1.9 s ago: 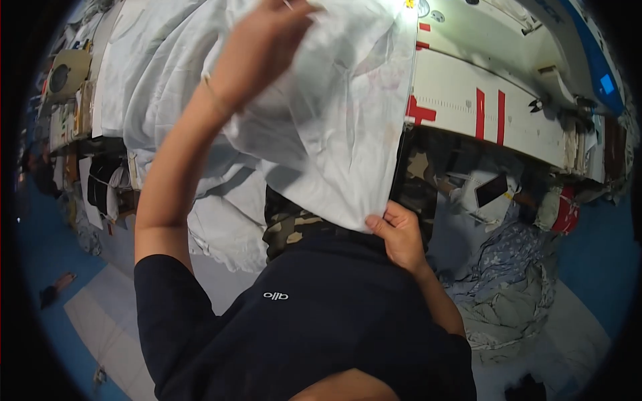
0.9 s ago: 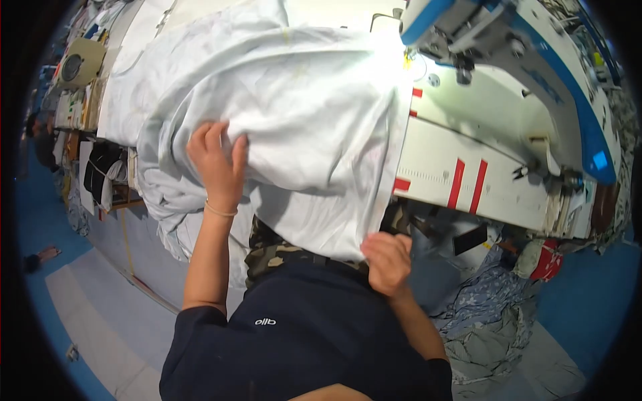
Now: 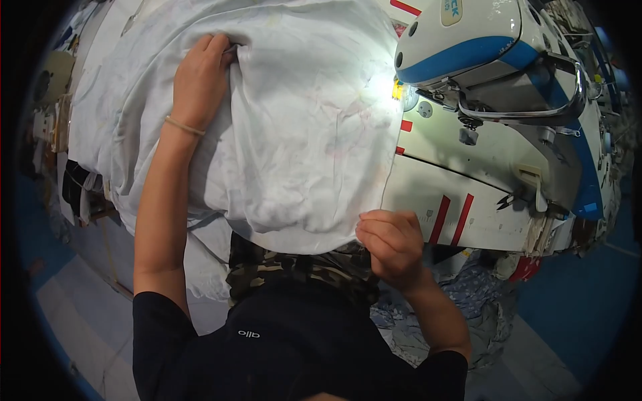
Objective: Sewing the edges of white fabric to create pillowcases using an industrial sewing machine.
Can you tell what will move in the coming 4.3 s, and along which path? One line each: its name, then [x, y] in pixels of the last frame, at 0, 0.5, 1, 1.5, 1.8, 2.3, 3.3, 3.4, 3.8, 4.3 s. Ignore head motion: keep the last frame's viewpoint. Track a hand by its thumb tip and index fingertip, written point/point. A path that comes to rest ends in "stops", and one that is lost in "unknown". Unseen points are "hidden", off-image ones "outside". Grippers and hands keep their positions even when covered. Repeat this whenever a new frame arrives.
white fabric with faint floral print: [261, 125] [244, 106] [226, 144] [218, 125] [213, 159] [208, 216] [227, 224] [230, 241] [225, 233] [235, 245]
left hand: [230, 53]/[227, 48] [236, 18]/[232, 14] [177, 157]/[164, 141] [163, 57]/[167, 49] [177, 109]/[172, 81] [165, 149]/[165, 130] [149, 114]/[146, 110] [150, 132]/[152, 128] [309, 316]/[320, 313] [322, 338]/[321, 334]
right hand: [369, 238]/[361, 235] [392, 193]/[385, 188] [376, 242]/[391, 220] [308, 281]/[303, 269] [330, 216]/[330, 193] [323, 292]/[307, 269] [296, 324]/[288, 310] [301, 323]/[292, 316] [326, 326]/[320, 321] [345, 322]/[334, 325]

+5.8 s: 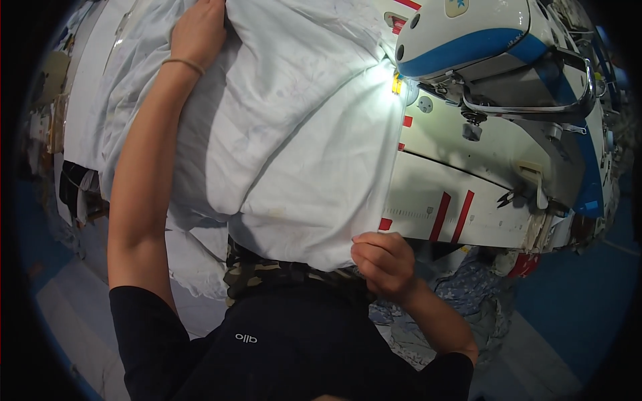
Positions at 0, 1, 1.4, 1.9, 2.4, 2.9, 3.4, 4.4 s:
white fabric with faint floral print: [271, 130] [269, 86] [283, 44] [256, 102] [244, 170] [229, 197] [228, 182] [250, 138]
left hand: [211, 20]/[221, 2] outside outside outside [244, 133]/[243, 86] [194, 142]/[193, 109] [257, 274]/[283, 270] [207, 165]/[204, 162]
right hand: [361, 258]/[357, 255] [402, 161]/[393, 152] [402, 173]/[395, 161] [408, 155]/[400, 139] [323, 260]/[337, 235] [322, 292]/[317, 275] [306, 275]/[306, 259] [341, 293]/[338, 294]

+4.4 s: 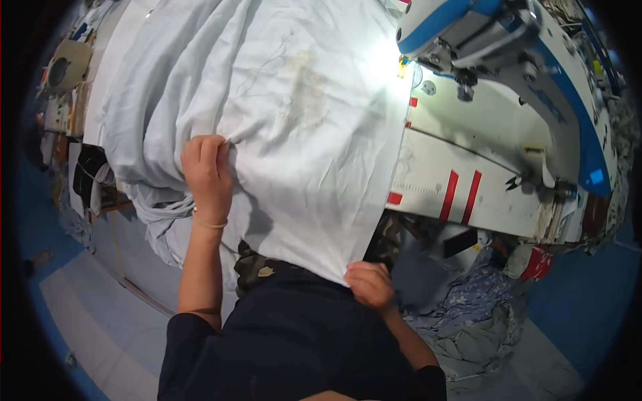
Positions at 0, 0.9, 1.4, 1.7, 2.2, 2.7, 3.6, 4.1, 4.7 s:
white fabric with faint floral print: [266, 120] [269, 93] [267, 87] [264, 122] [249, 153] [252, 156] [270, 98] [274, 80] [270, 59]
left hand: [224, 144]/[222, 140] [266, 34]/[268, 28] outside outside [331, 232]/[356, 210] [355, 207]/[349, 209] [240, 128]/[235, 127] [255, 58]/[251, 52] [374, 143]/[393, 109]
right hand: [350, 279]/[347, 279] [385, 212]/[381, 211] [402, 156]/[396, 152] [410, 136]/[410, 117] [383, 213]/[372, 210] [409, 217]/[408, 206] [393, 219]/[383, 216] [405, 161]/[392, 154] [416, 148]/[399, 125]

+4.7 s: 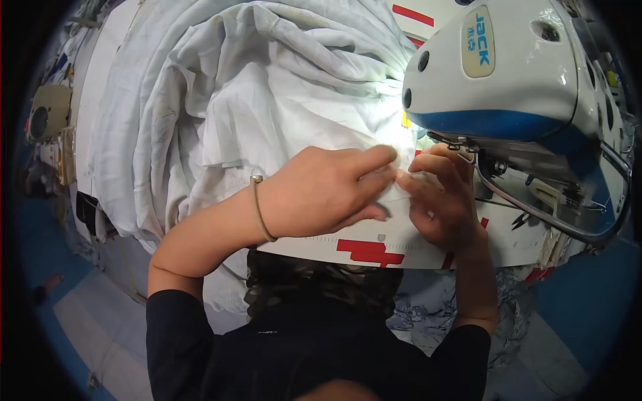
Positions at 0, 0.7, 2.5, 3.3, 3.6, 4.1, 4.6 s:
white fabric with faint floral print: [246, 110] [241, 105] [232, 105] [230, 136] [223, 139] [273, 141] [259, 140]
left hand: [373, 207]/[394, 168] [362, 153]/[386, 128] [174, 168]/[168, 132] [369, 70]/[386, 37] [414, 49]/[415, 41] [455, 65]/[460, 53] outside
right hand: [419, 198]/[401, 179] [431, 169]/[409, 143] [297, 273]/[297, 240] [337, 275]/[339, 246] [367, 286]/[367, 273] [442, 120]/[445, 106] [520, 171]/[523, 160]

